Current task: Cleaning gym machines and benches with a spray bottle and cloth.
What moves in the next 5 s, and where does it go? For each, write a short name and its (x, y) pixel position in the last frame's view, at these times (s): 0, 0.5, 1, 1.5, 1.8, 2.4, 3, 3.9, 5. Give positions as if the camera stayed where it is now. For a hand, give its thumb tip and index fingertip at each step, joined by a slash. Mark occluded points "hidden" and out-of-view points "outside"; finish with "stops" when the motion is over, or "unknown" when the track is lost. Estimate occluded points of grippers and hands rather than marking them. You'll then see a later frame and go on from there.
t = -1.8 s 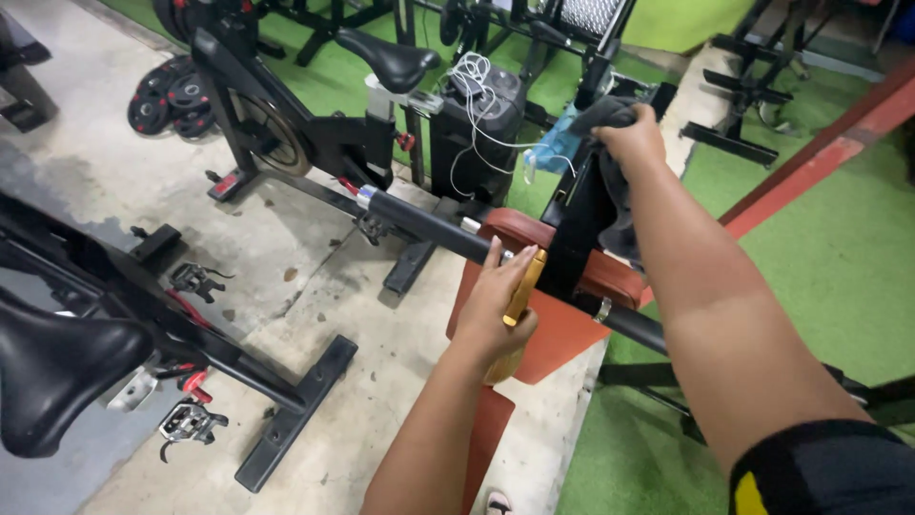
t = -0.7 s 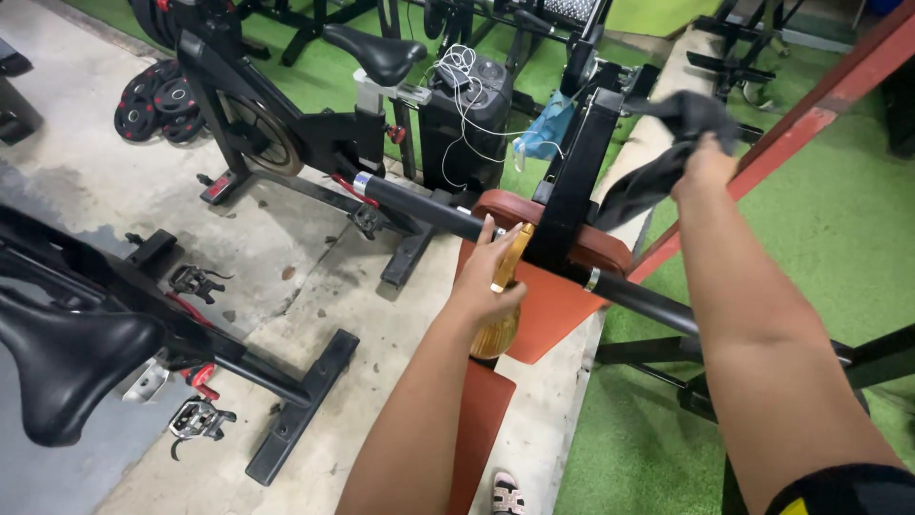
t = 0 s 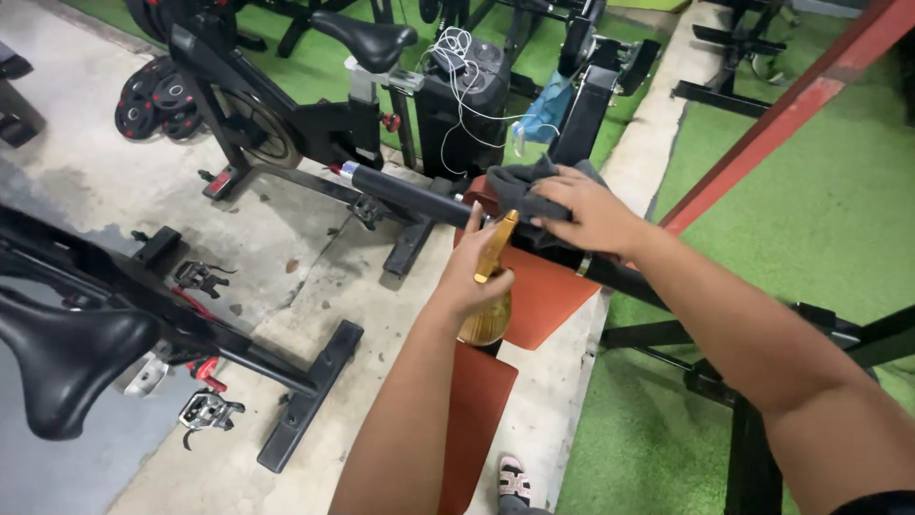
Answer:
amber spray bottle: (489, 286) (490, 284) (496, 316) (517, 330) (525, 325) (502, 306) (512, 304) (481, 343) (516, 340)
dark grey cloth: (538, 193) (563, 165) (560, 223) (588, 207) (599, 219) (596, 219) (532, 176) (549, 182) (591, 276)
left hand: (509, 273)/(513, 222) (509, 271)/(511, 218) (515, 308)/(521, 261) (537, 312)/(533, 265) (546, 309)/(534, 278) (532, 258)/(513, 242) (536, 266)/(510, 245) (491, 312)/(464, 290) (526, 318)/(499, 285)
right hand: (539, 228)/(532, 197) (536, 191)/(537, 165) (609, 264)/(591, 232) (587, 223)/(594, 191) (613, 230)/(600, 194) (600, 236)/(603, 205) (533, 209)/(521, 171) (501, 196)/(476, 186) (570, 338)/(562, 321)

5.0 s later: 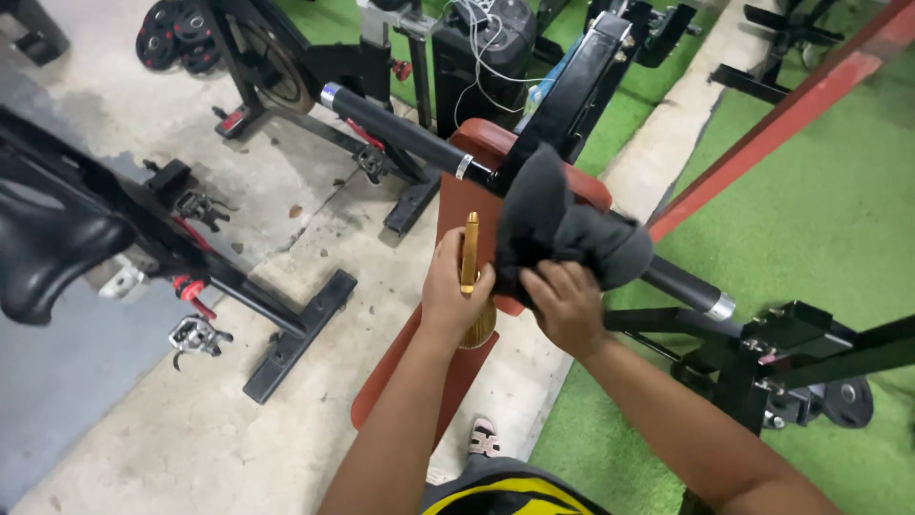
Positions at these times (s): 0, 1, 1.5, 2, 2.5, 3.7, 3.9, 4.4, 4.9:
amber spray bottle: (475, 286) (427, 311) (420, 309) (383, 320) (394, 327) (483, 279) (476, 279) (396, 295) (377, 314)
dark grey cloth: (562, 232) (467, 203) (528, 263) (450, 257) (513, 293) (524, 371) (536, 339) (473, 238) (459, 211)
left hand: (488, 265)/(465, 229) (438, 300)/(417, 271) (430, 298)/(416, 275) (397, 311)/(384, 292) (407, 320)/(394, 295) (500, 272)/(490, 250) (496, 275)/(482, 252) (412, 288)/(399, 253) (389, 309)/(372, 276)
right hand: (533, 294)/(526, 274) (433, 229)/(444, 196) (461, 271)/(470, 255) (438, 276)/(445, 270) (502, 291)/(507, 290) (534, 365)/(533, 352) (535, 340)/(549, 331) (461, 258)/(451, 238) (454, 228)/(447, 214)

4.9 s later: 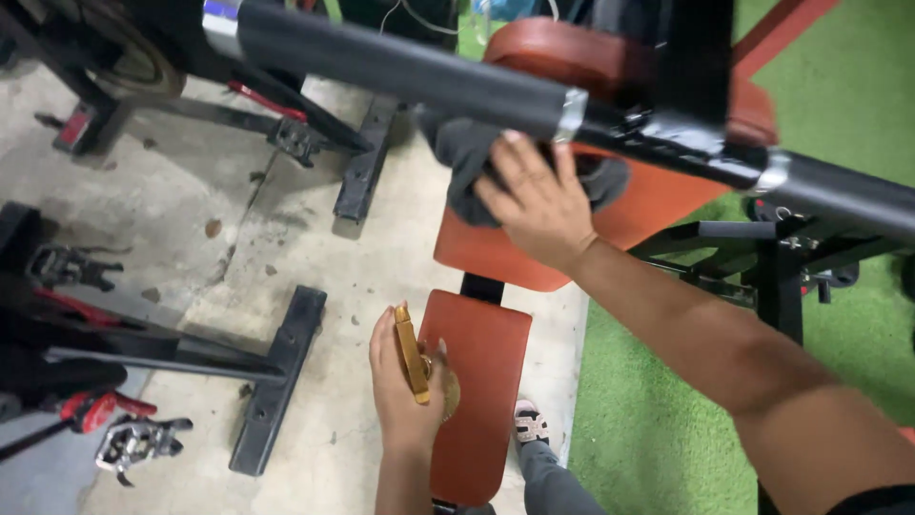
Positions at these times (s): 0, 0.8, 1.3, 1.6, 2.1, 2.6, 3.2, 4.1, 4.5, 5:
amber spray bottle: (422, 366) (447, 363) (460, 358) (464, 354) (464, 349) (460, 342) (461, 349) (454, 347) (449, 347) (452, 354)
dark grey cloth: (500, 169) (504, 268) (495, 278) (509, 265) (518, 251) (635, 232) (466, 284) (475, 297) (485, 300) (512, 325)
left hand: (435, 350)/(395, 309) (453, 356)/(437, 328) (465, 351)/(455, 324) (469, 349)/(456, 320) (470, 345)/(458, 319) (467, 342)/(453, 315) (468, 348)/(454, 324) (463, 347)/(448, 320) stops
right hand: (497, 198)/(483, 180) (515, 294)/(505, 282) (498, 297)/(486, 282) (522, 282)/(503, 265) (559, 256)/(550, 251) (619, 276)/(631, 265) (468, 303)/(449, 291) (467, 308)/(463, 282) (478, 299)/(474, 281) (506, 297)/(530, 283)

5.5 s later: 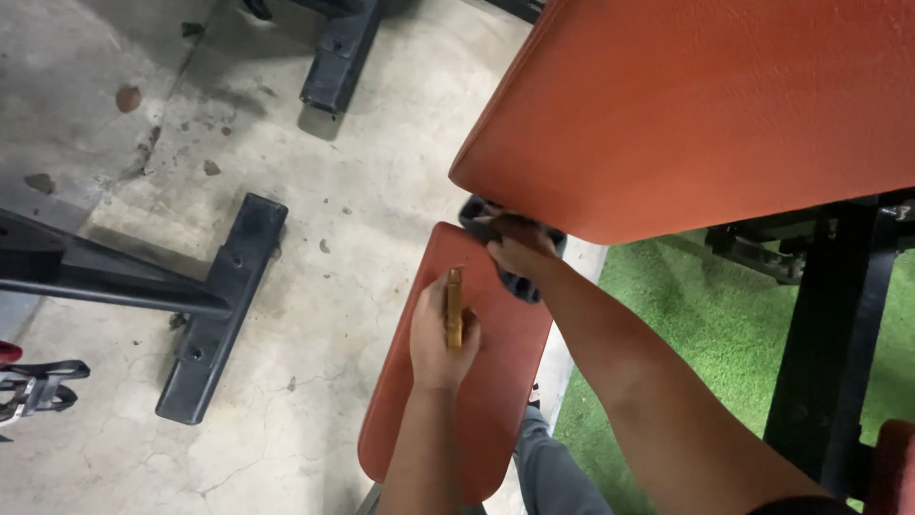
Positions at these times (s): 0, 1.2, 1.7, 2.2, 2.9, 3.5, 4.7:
amber spray bottle: (456, 312) (467, 318) (479, 333) (458, 437) outside hidden hidden
dark grey cloth: (510, 243) (523, 315) (528, 269) (532, 355) (483, 478) outside hidden
left hand: (469, 313)/(449, 273) (478, 315)/(462, 275) (486, 321)/(471, 282) (464, 425)/(430, 375) outside unknown
right hand: (490, 243)/(477, 218) (521, 359)/(499, 330) (494, 259)/(514, 232) (536, 394)/(518, 351) (513, 428)/(497, 439) outside unknown

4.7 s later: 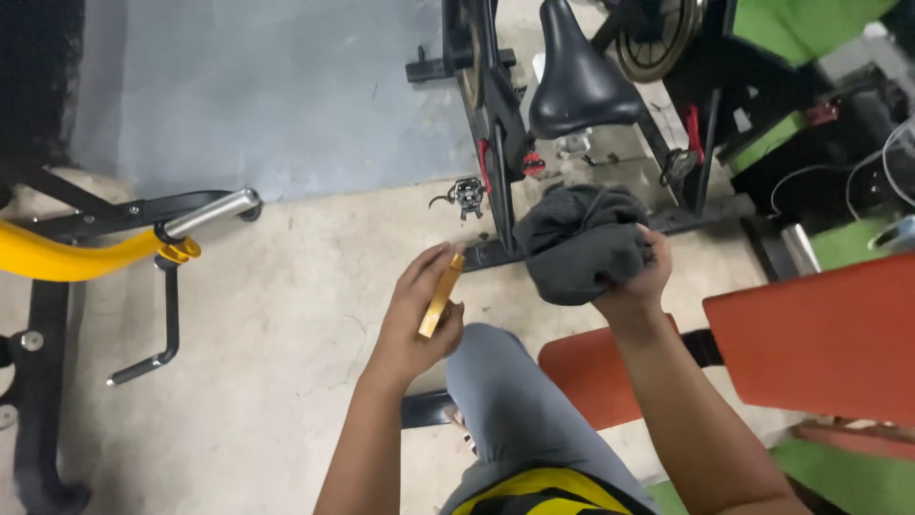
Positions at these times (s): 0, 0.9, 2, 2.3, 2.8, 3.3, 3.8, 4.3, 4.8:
amber spray bottle: (442, 300) (508, 145) (522, 110) (518, 131) (515, 133) (476, 142) (484, 137) (491, 145) (497, 127)
dark grey cloth: (582, 243) (644, 58) (646, 115) (681, 126) (639, 80) (580, 102) (546, 18) (581, 101) (550, 20)
left hand: (457, 307)/(457, 249) (516, 158)/(525, 105) (549, 105)/(551, 82) (549, 121)/(547, 98) (545, 120)/(536, 109) (489, 130)/(482, 91) (488, 129)/(485, 92) (501, 128)/(497, 89) (505, 113)/(497, 77)
right hand: (651, 225)/(616, 211) (631, 69)/(659, 37) (655, 116)/(665, 96) (697, 117)/(706, 103) (635, 75)/(651, 52) (574, 140)/(546, 120) (535, 34)/(540, 14) (582, 123)/(560, 94) (554, 24)/outside

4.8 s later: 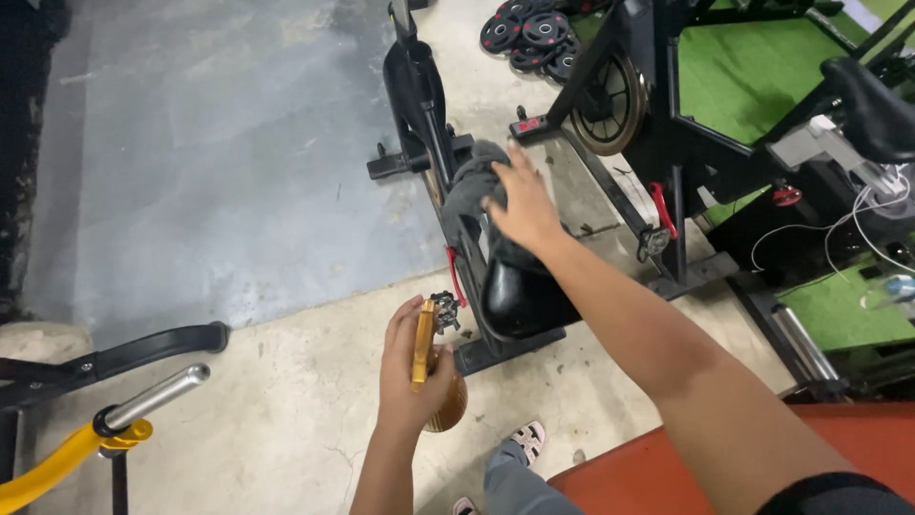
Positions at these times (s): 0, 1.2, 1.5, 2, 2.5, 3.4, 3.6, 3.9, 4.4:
amber spray bottle: (436, 369) (436, 365) (431, 388) (386, 434) (398, 423) (449, 408) (479, 383) (486, 375) (478, 378)
dark grey cloth: (483, 205) (548, 245) (581, 301) (551, 305) (532, 269) (630, 342) (606, 326) (506, 339) (499, 347)
left hand: (442, 348)/(428, 310) (447, 347)/(435, 306) (443, 365)/(432, 322) (398, 411)/(385, 365) (410, 398)/(404, 356) (460, 388)/(457, 348) (489, 367)/(491, 324) (494, 365)/(499, 309) (494, 363)/(497, 316)
right hand: (489, 209)/(493, 170) (521, 247)/(534, 221) (560, 283)/(570, 270) (590, 247)/(598, 242) (475, 322)/(489, 296) (633, 325)/(624, 318) (628, 311)/(615, 309) (487, 320)/(525, 299) (520, 301)/(517, 285)

